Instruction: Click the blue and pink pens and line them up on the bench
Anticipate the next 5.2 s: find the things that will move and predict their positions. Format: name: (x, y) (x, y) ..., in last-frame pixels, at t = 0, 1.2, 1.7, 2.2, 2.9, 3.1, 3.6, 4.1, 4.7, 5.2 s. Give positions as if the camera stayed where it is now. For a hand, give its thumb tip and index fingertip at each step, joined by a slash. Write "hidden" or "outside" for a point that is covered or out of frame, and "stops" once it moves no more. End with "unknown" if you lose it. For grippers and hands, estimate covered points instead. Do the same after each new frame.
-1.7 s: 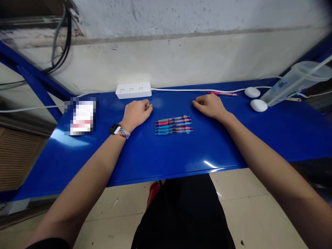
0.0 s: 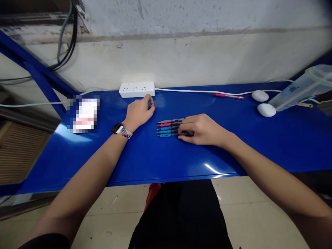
blue pen with blue clicker: (175, 135) (173, 105) (173, 100) (172, 99) (174, 98) (174, 95) (174, 95) (175, 95) (173, 101) (175, 101)
left hand: (151, 106)/(153, 104) (168, 108)/(168, 106) (165, 104)/(166, 101) (165, 104)/(162, 101) (159, 100)/(159, 102) (156, 99)/(158, 96) (157, 100)/(155, 97) (155, 96)/(154, 102) (164, 105)/(161, 103) (162, 104)/(163, 96)
right hand: (179, 135)/(181, 137) (179, 107)/(185, 106) (185, 100)/(189, 100) (185, 101)/(186, 100) (190, 96)/(191, 96) (194, 95)/(194, 94) (196, 96)/(196, 92) (196, 96)/(196, 92) (189, 101)/(189, 99) (188, 102)/(189, 99)

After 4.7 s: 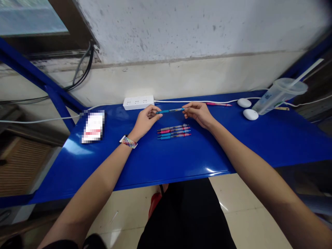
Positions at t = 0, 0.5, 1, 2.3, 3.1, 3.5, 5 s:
right hand: (184, 111)/(184, 109) (183, 111)/(184, 109) (184, 112)/(183, 110) (186, 107)/(176, 101) (187, 104)/(180, 100) (188, 104)/(180, 99) (187, 105)/(178, 102)

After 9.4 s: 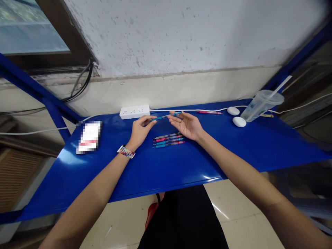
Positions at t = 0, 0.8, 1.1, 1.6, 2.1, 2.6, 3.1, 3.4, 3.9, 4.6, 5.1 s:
blue pen with blue clicker: (166, 116) (166, 117) (166, 117) (167, 117) (166, 117) (166, 118) (165, 120) (168, 127) (169, 134) (166, 134) (166, 134)
left hand: (156, 122)/(157, 118) (158, 122)/(159, 120) (158, 122)/(158, 119) (159, 123)/(159, 120) (158, 122)/(159, 120) (157, 122)/(158, 119) (157, 123)/(157, 120) (158, 127)/(159, 126) (161, 134)/(162, 135) (160, 129)/(161, 134) (160, 128)/(161, 134)
right hand: (180, 112)/(171, 113) (180, 113)/(172, 113) (180, 114)/(173, 113) (180, 113)/(174, 112) (180, 113)/(175, 112) (179, 113)/(173, 112) (178, 114)/(173, 115) (177, 125)/(174, 125) (179, 130)/(176, 131) (172, 141)/(172, 143) (171, 147)/(173, 147)

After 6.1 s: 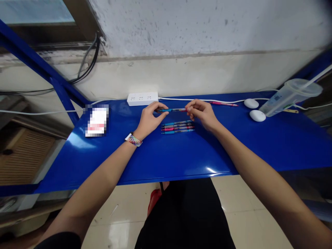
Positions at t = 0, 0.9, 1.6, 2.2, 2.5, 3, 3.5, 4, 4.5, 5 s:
blue pen with pink clicker: (174, 110) (176, 107) (176, 104) (176, 103) (177, 102) (177, 104) (176, 109) (177, 109) (178, 109) (175, 105)
left hand: (168, 112)/(168, 110) (165, 107)/(166, 112) (161, 107)/(163, 104) (160, 106)/(160, 104) (160, 106)/(160, 103) (163, 108)/(161, 105) (164, 105)/(162, 119) (165, 108)/(167, 104) (168, 112)/(169, 110) (166, 109)/(164, 106)
right hand: (185, 109)/(187, 110) (187, 108)/(188, 106) (193, 104)/(192, 102) (194, 101)/(193, 102) (195, 101)/(194, 102) (193, 102)/(193, 103) (186, 109)/(186, 106) (186, 108)/(185, 106) (186, 108)/(186, 107) (194, 101)/(183, 100)

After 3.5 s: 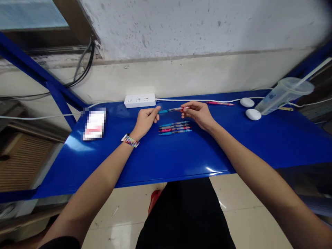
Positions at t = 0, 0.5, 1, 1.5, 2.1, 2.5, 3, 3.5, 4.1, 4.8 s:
left hand: (161, 106)/(159, 120) (162, 109)/(164, 105) (165, 113)/(166, 112) (163, 110)/(161, 107) (165, 112)/(162, 109) (165, 112)/(162, 110) (165, 113)/(163, 109) (165, 112)/(164, 108) stops
right hand: (182, 110)/(182, 107) (182, 109)/(182, 107) (182, 109)/(182, 107) (190, 101)/(180, 101) (188, 105)/(184, 101) (189, 105)/(184, 100) (189, 103)/(179, 100) (190, 103)/(181, 100) (191, 104)/(184, 100) (190, 103)/(186, 100)

